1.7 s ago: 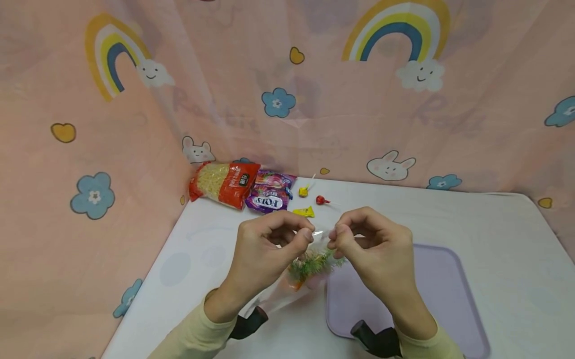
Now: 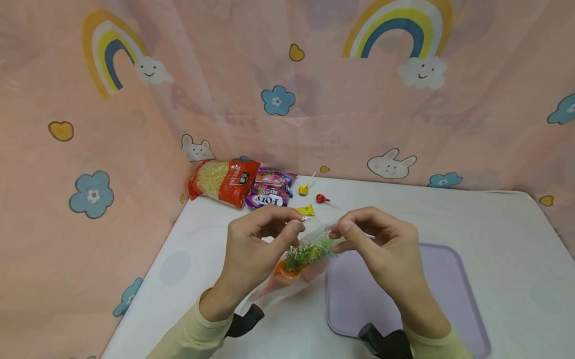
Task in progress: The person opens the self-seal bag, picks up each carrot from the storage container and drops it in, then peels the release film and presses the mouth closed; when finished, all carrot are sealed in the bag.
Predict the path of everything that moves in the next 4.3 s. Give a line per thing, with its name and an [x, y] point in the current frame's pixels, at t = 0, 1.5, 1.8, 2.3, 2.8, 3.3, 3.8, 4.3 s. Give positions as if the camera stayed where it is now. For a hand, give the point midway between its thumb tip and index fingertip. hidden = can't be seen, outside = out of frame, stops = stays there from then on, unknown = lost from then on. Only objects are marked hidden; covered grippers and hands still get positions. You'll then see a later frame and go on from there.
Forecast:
clear self-seal bag of toy carrots: [295, 267] [303, 280] [305, 280] [301, 278] [307, 280] [305, 282] stops
left hand: [302, 224] [317, 242] [320, 242] [318, 238] [322, 243] [321, 247] stops
right hand: [342, 227] [332, 235] [337, 234] [332, 236] [334, 234] [339, 242] [332, 245] [331, 245]

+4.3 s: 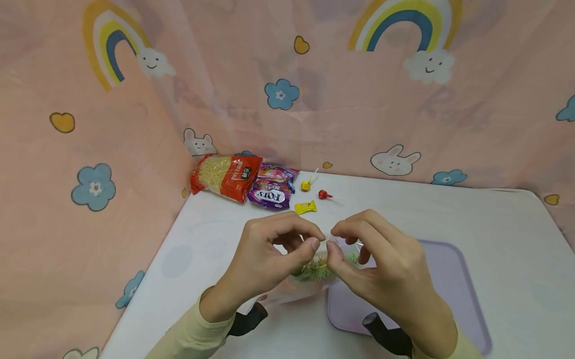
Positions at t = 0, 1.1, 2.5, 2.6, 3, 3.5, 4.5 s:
clear self-seal bag of toy carrots: [305, 277] [305, 278] [309, 281] [308, 280] [305, 287] [302, 288] [305, 282]

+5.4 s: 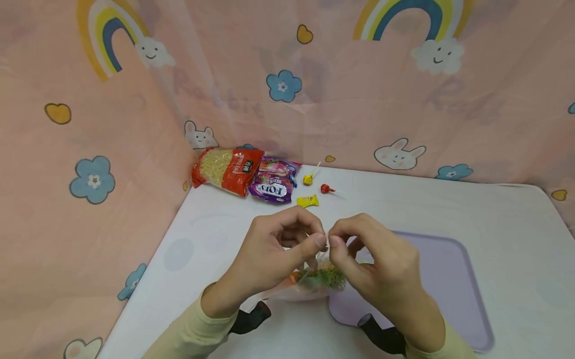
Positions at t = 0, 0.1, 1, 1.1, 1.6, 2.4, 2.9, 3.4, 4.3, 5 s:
clear self-seal bag of toy carrots: [305, 279] [306, 279] [315, 281] [320, 294] [330, 279] [311, 269] [304, 265] [295, 256] [284, 244] [279, 243]
thin clear release film strip: hidden hidden hidden hidden hidden [349, 232] [341, 218] [346, 200] [418, 196] [428, 265]
left hand: [324, 240] [322, 238] [314, 237] [322, 246] [349, 276] [303, 273] [304, 249] [283, 210] [263, 199] [254, 198]
right hand: [335, 238] [339, 236] [356, 224] [353, 225] [345, 231] [359, 221] [369, 206] [397, 188] [513, 175] [444, 245]

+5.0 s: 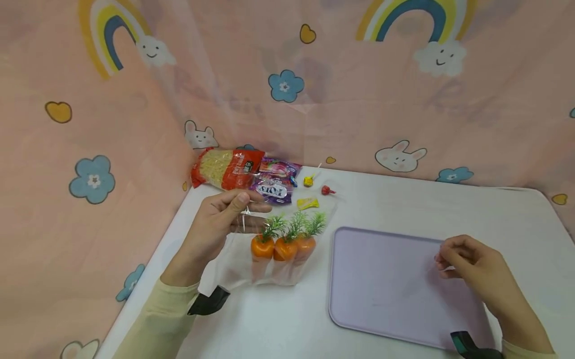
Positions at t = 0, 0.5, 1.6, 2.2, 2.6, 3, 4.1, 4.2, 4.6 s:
clear self-seal bag of toy carrots: [281, 245] [283, 247] [309, 253] [306, 247] [305, 244] [305, 239] [305, 240] [303, 242] [308, 234]
thin clear release film strip: [429, 267] [384, 310] stops
left hand: [256, 200] [263, 203] [286, 207] [279, 200] [276, 202] [267, 201] [241, 208] [243, 205] [248, 211]
right hand: [445, 248] [441, 259] [360, 221] [362, 216] [363, 210] [366, 208] [377, 201] stops

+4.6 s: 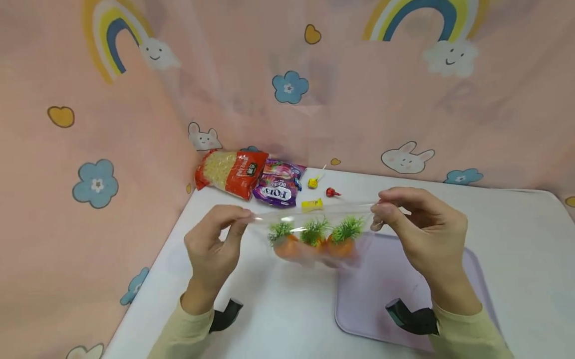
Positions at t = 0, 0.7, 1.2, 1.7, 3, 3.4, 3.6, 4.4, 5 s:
clear self-seal bag of toy carrots: [314, 240] [303, 258] [306, 237] [308, 237] [309, 237] [308, 238] [308, 239] [312, 256] [306, 252]
left hand: [253, 216] [251, 215] [260, 196] [260, 198] [266, 206] [262, 208] [262, 212] [283, 236] [289, 229]
right hand: [381, 207] [360, 208] [362, 197] [365, 200] [367, 209] [369, 209] [367, 208] [309, 243] [318, 239]

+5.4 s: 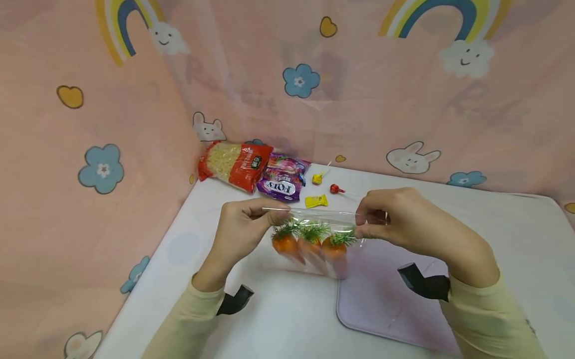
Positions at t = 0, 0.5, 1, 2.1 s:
right hand: [361, 234] [376, 230] [371, 208] unknown

